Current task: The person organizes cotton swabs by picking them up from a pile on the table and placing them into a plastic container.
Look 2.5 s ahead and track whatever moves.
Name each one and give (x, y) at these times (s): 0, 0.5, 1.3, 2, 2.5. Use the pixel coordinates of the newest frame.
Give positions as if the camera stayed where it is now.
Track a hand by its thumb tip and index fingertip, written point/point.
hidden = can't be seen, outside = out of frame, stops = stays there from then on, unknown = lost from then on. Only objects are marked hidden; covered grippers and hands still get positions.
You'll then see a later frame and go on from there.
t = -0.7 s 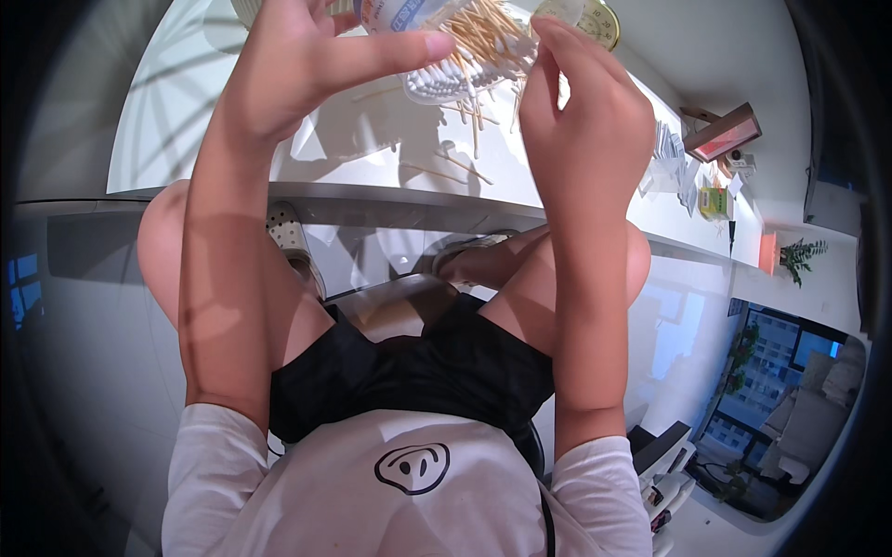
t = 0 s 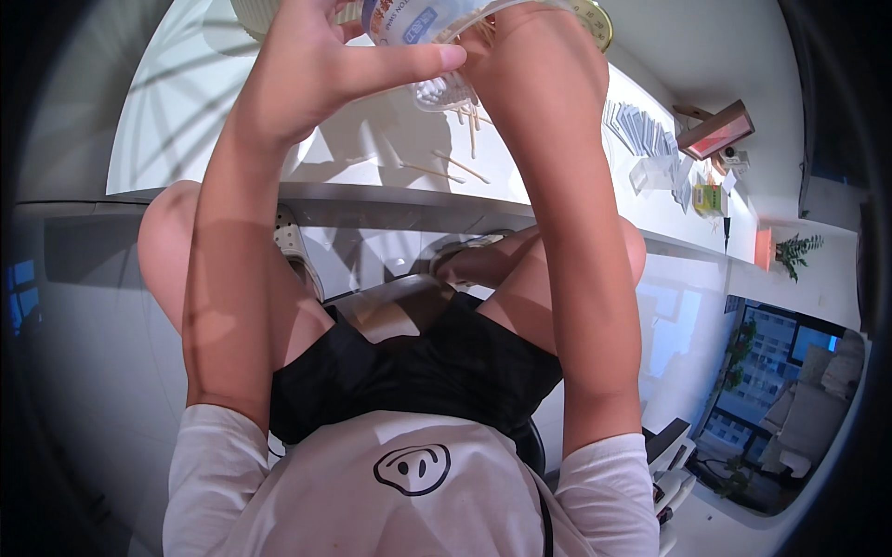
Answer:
clear round plastic swab container: (429, 36) (432, 41) (450, 42) (386, 77) (366, 59)
small bunch of cotton swabs: hidden (503, 18) (531, 21) (553, 46) (509, 57)
left hand: (430, 72)/outside (444, 51)/outside (416, 17)/outside (334, 88)/(321, 53) (314, 76)/(290, 38)
right hand: (469, 26)/(481, 24) (498, 29)/(519, 47) (518, 33)/(530, 46) (534, 44)/(531, 34) (524, 36)/(505, 42)

